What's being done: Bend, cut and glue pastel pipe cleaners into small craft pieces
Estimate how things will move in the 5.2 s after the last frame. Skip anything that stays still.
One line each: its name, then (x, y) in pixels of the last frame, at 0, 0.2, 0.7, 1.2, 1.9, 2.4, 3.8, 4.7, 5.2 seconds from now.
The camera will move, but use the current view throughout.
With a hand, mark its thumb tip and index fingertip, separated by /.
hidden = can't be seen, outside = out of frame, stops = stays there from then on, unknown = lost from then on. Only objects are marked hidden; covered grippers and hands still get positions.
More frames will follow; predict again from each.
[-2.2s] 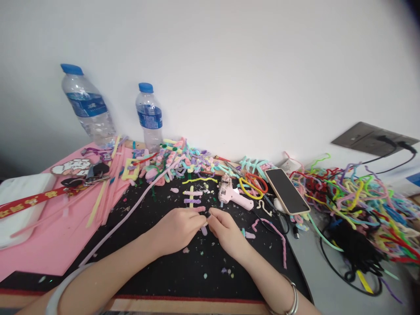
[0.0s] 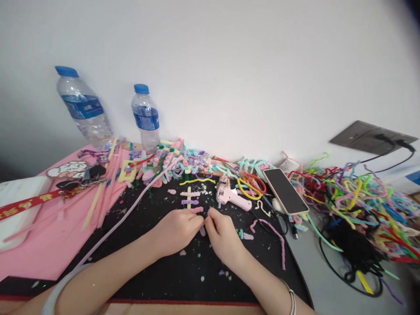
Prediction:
yellow teardrop pipe cleaner piece: (196, 238) (199, 233) (200, 224) (200, 212) (192, 195) (186, 195) (185, 204) (187, 202) (187, 201)
scissors with yellow and red handles: (246, 184) (246, 184) (246, 184) (245, 182) (253, 182) (215, 208) (214, 214) (217, 207) (213, 212)
left hand: (200, 220)/(199, 233) (201, 223)/(191, 241) (208, 217)/(205, 232) (203, 208)/(208, 211) (196, 197)/(199, 199) (188, 194)/(190, 203) (190, 203)/(186, 215) (188, 195)/(186, 209) (185, 197)/(185, 214)
right hand: (207, 216)/(213, 228) (206, 220)/(212, 230) (238, 190)/(236, 191) (251, 187)/(248, 180) (250, 185)/(257, 186) (213, 217)/(220, 211) (215, 222)/(229, 220) (216, 219)/(222, 211) (211, 222)/(224, 219)

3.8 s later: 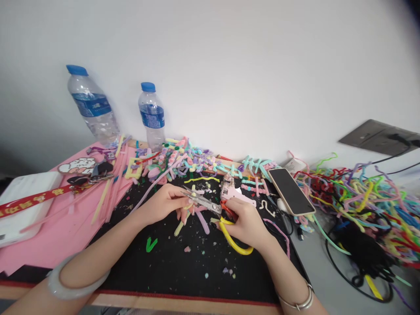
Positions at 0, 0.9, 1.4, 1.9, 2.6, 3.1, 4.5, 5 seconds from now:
yellow teardrop pipe cleaner piece: (190, 202) (192, 200) (193, 199) (192, 200) (191, 202) (182, 215) hidden (191, 196)
left hand: (195, 201)/(191, 213) (194, 193)/(192, 207) (190, 194)/(190, 212) (189, 193)/(188, 209) (191, 199)/(186, 215) (193, 212)/(189, 222) (191, 192)/(195, 191) (193, 192)/(192, 203)
right hand: (220, 221)/(234, 219) (221, 218)/(227, 210) (216, 221)/(229, 218) (216, 221)/(229, 220) (217, 224)/(234, 221) (218, 233)/(233, 226) (215, 218)/(230, 222) (216, 220)/(233, 220)

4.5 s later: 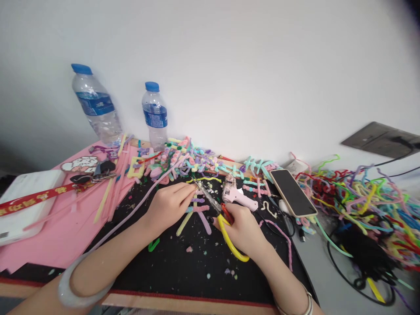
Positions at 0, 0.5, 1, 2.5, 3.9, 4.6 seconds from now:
scissors with yellow and red handles: (221, 212) (222, 211) (224, 213) (223, 209) (226, 206) (226, 204)
left hand: (193, 192)/(197, 191) (196, 192)/(195, 203) (195, 199)/(195, 204) (194, 198)/(195, 206) (194, 195)/(197, 202) (192, 192)/(192, 203)
right hand: (217, 219)/(233, 223) (218, 221)/(235, 220) (220, 222)/(235, 221) (223, 217)/(232, 217) (225, 215)/(233, 210) (225, 216)/(232, 206)

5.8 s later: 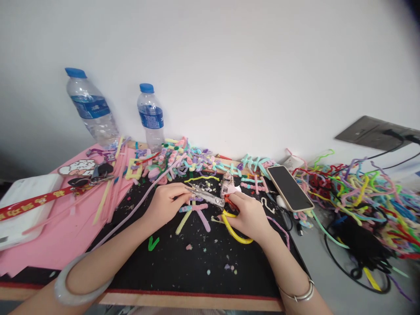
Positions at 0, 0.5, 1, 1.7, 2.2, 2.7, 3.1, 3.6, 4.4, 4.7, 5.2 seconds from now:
yellow teardrop pipe cleaner piece: hidden hidden (196, 193) (193, 192) (192, 192) (194, 190) (197, 191) (200, 197) (204, 205) stops
scissors with yellow and red handles: (223, 205) (223, 204) (230, 201) (222, 204) (221, 204) (237, 195) (253, 181) stops
left hand: (190, 192)/(189, 204) (192, 194)/(191, 204) (194, 194)/(197, 197) (194, 190)/(194, 198) (194, 190)/(192, 201) (196, 188)/(196, 196) (196, 192)/(201, 191) (198, 198)/(209, 194) (203, 201)/(197, 215) stops
right hand: (223, 212)/(230, 209) (225, 212)/(234, 212) (227, 207)/(239, 211) (218, 213)/(228, 210) (218, 214)/(230, 213) (231, 199)/(240, 202) (254, 184)/(257, 178) (255, 181)/(253, 176) (213, 207)/(213, 215) stops

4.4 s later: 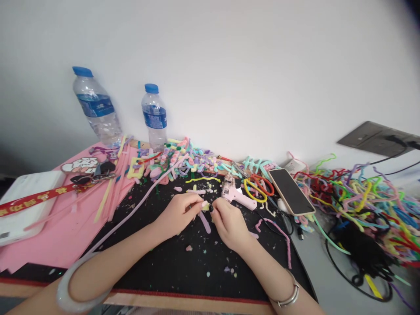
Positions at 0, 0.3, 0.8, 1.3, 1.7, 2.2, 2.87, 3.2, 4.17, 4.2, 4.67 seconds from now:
yellow teardrop pipe cleaner piece: (205, 206) (206, 206) (205, 206) (206, 206) (206, 207) (198, 205) hidden hidden (175, 205) stops
short yellow pipe cleaner strip: (220, 221) (220, 221) (220, 221) (220, 221) (220, 221) (220, 221) (216, 215) (210, 217) (213, 219) stops
left hand: (204, 202)/(198, 216) (203, 202)/(197, 216) (201, 202)/(197, 214) (202, 202)/(199, 213) (200, 203)/(199, 212) (192, 199)/(193, 204) (181, 196)/(165, 204) (199, 211)/(195, 216) (159, 166)/(156, 177) (158, 165)/(153, 177) (136, 165)/(138, 156)
right hand: (214, 208)/(214, 217) (213, 207)/(212, 218) (213, 208)/(212, 218) (213, 208)/(212, 218) (212, 210)/(213, 220) (228, 202)/(229, 212) (220, 213)/(221, 216) (213, 216)/(214, 220) (231, 202)/(233, 213) stops

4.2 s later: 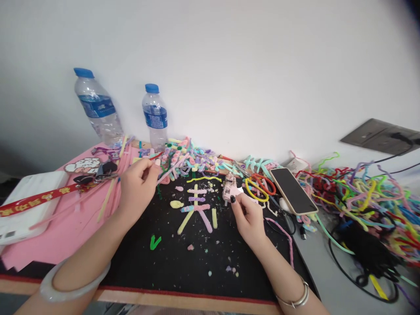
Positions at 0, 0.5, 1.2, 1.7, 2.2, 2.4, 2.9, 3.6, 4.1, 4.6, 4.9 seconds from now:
short yellow pipe cleaner strip: (215, 218) (215, 218) (215, 218) (215, 218) (215, 218) (215, 218) (215, 218) (215, 218) (217, 214) (211, 189) (207, 188)
long pink pipe cleaner: hidden hidden hidden (187, 195) (205, 203) (214, 208) (242, 233) (277, 236) (283, 238) (274, 241) (271, 250)
left hand: (159, 165)/(155, 177) (138, 165)/(140, 156) (127, 172)/(124, 167) (171, 173)/(171, 171) (182, 175)/(183, 182) (186, 178)/(187, 187) (199, 192)/(200, 199) (210, 210)/(213, 204) (216, 218)/(214, 218) (215, 192)/(214, 188) (212, 188)/(212, 190)
right hand: (234, 200)/(237, 212) (233, 201)/(235, 211) (232, 200)/(236, 212) (214, 218)/(219, 216) (222, 216)/(225, 230) (219, 218)/(224, 229) (216, 215)/(221, 226) (247, 198)/(245, 214) (254, 195)/(249, 207) (237, 201)/(232, 210) (225, 211)/(224, 217)

